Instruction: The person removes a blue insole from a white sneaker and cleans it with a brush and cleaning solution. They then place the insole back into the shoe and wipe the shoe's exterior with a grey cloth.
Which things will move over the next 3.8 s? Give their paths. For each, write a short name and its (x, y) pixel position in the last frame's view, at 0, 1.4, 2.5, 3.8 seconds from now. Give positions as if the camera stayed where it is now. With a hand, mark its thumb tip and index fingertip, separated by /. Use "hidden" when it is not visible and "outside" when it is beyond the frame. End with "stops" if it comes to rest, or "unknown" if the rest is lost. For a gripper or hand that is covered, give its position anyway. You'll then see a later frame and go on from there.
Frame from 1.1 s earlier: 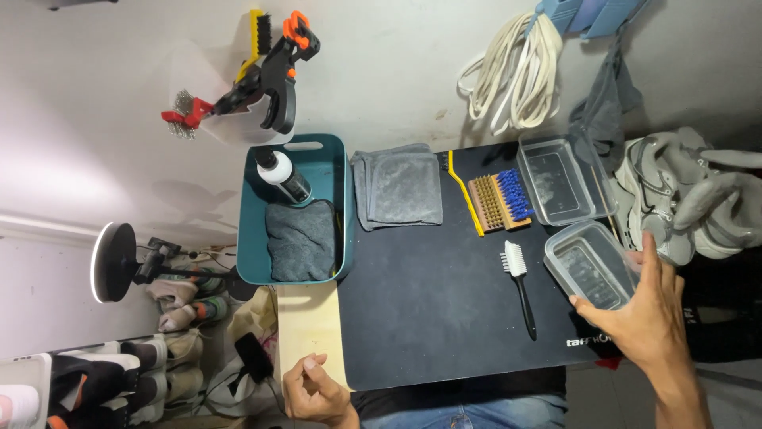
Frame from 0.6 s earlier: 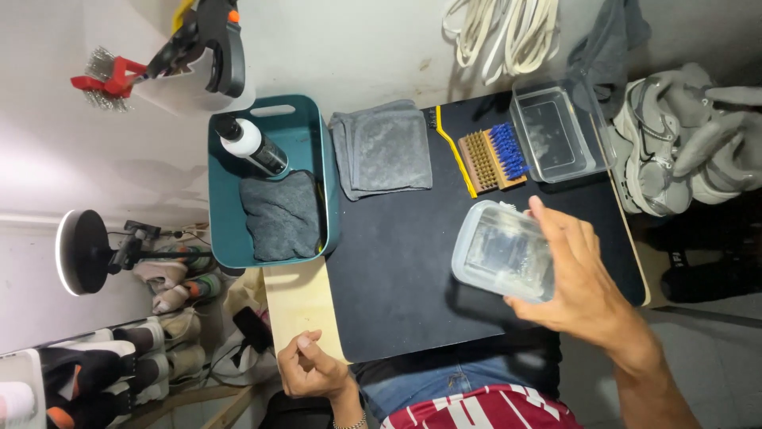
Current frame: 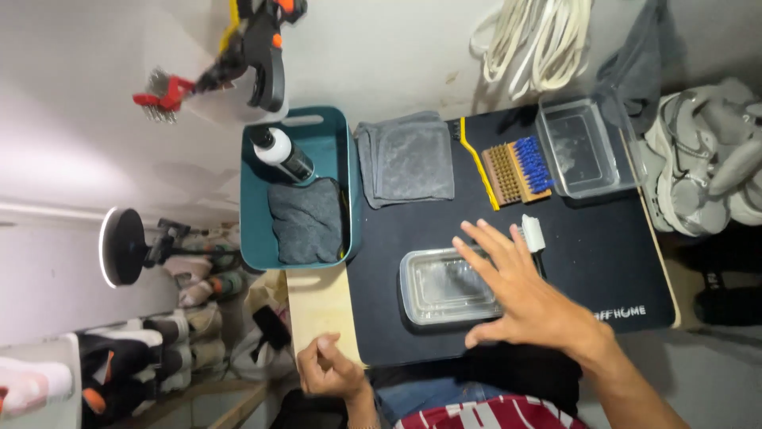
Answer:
white-bristled brush with black handle: (536, 250) (473, 173) (475, 184) (475, 184)
large clear plastic container: (587, 147) (587, 147) (585, 153) (543, 199)
right hand: (463, 348)/(455, 242) (473, 190)/(473, 178) (626, 200)/(620, 171) (575, 265)/(592, 221)

